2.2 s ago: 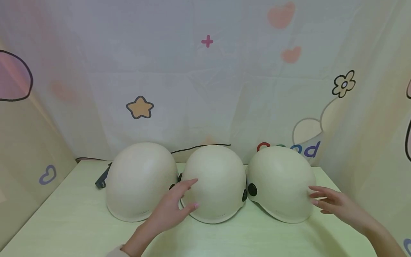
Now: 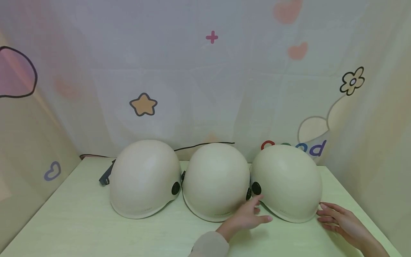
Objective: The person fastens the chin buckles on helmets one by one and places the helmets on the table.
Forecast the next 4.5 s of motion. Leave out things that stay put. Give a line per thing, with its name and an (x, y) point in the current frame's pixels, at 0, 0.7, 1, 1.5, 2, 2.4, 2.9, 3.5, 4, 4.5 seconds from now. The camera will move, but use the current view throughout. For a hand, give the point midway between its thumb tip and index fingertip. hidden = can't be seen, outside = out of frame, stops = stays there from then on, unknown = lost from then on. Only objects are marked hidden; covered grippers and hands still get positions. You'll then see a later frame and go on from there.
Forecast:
white helmet with black lining and chin strap: (286, 183) (286, 183) (286, 183) (286, 183) (286, 183) (286, 181) (287, 177) (288, 176) (289, 176) (293, 174)
left hand: (266, 200) (268, 200) (268, 200) (269, 199) (271, 199) (270, 198) (270, 191) (270, 187) (271, 187) (273, 182)
right hand: (314, 200) (313, 198) (312, 199) (312, 197) (312, 196) (311, 194) (315, 190) (320, 190) (320, 191) (322, 188)

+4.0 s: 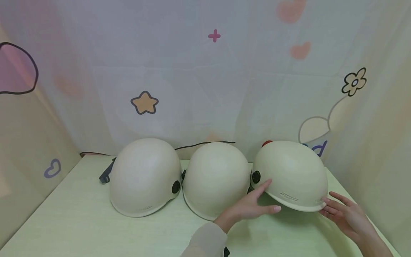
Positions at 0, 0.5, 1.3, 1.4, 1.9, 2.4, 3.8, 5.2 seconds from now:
white helmet with black lining and chin strap: (290, 176) (293, 174) (300, 172) (300, 173) (293, 176) (289, 177) (285, 182) (295, 188)
left hand: (272, 187) (274, 182) (274, 177) (274, 176) (271, 179) (268, 175) (267, 177) (261, 176)
right hand: (321, 192) (323, 188) (329, 175) (326, 174) (313, 170) (308, 172) (303, 196) (286, 216)

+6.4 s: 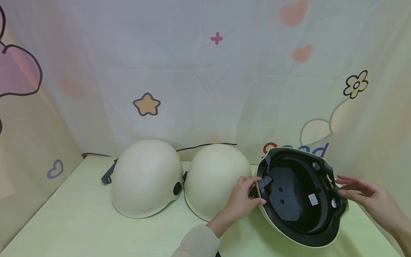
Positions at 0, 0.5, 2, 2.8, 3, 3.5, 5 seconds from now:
right hand: (330, 181) (326, 181) (341, 199) (353, 200) (351, 194) (329, 194) (325, 221)

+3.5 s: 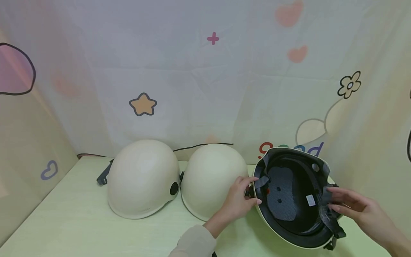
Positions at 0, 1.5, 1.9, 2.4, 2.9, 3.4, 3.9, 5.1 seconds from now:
right hand: (324, 192) (319, 219) (329, 211) (322, 197) (316, 199) (306, 212) (303, 215) (300, 219)

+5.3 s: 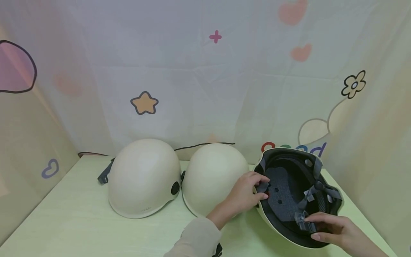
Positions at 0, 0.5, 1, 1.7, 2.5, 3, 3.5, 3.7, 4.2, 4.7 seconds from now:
left hand: (266, 184) (263, 186) (264, 184) (269, 183) (261, 184) (261, 187) (261, 186) (260, 181) (259, 172) (260, 171)
right hand: (303, 221) (301, 222) (300, 223) (302, 226) (302, 232) (303, 231) (302, 224) (300, 220) (301, 201) (300, 183)

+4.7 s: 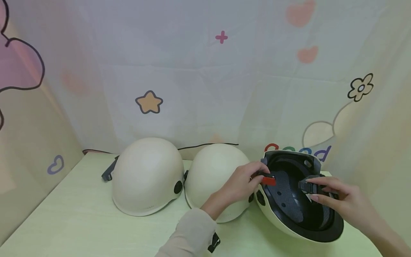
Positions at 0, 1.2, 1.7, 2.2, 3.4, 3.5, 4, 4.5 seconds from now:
left hand: (264, 172) (272, 180) (272, 181) (274, 183) (273, 178) (273, 178) (273, 179) (273, 182)
right hand: (304, 185) (293, 185) (291, 188) (290, 187) (290, 186) (290, 186) (289, 187) (288, 190)

